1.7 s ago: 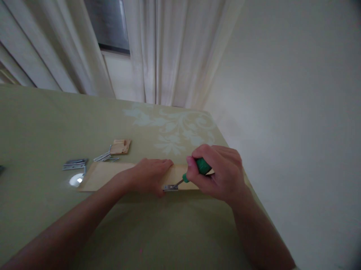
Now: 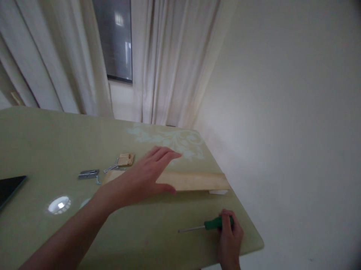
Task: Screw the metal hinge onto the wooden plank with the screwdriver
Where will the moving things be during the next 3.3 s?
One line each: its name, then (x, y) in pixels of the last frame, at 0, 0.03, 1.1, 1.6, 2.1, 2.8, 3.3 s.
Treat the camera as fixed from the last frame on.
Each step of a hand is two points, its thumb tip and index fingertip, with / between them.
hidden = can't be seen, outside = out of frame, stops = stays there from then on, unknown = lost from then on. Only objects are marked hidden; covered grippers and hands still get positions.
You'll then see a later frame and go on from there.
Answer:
green-handled screwdriver: (209, 225) (210, 223) (196, 161) (198, 163) (196, 164) (199, 162) (201, 162)
left hand: (174, 186)/(177, 161) (174, 184)/(175, 168) (167, 192)/(173, 188) (166, 192)/(170, 190) (168, 192)/(172, 188) (168, 192)/(172, 189) (167, 193)/(170, 191)
right hand: (225, 209)/(221, 216) (224, 209)/(221, 214) (198, 161)/(195, 160) (199, 165)/(198, 159) (198, 164)/(195, 159) (200, 163)/(199, 159) (200, 162)/(199, 160)

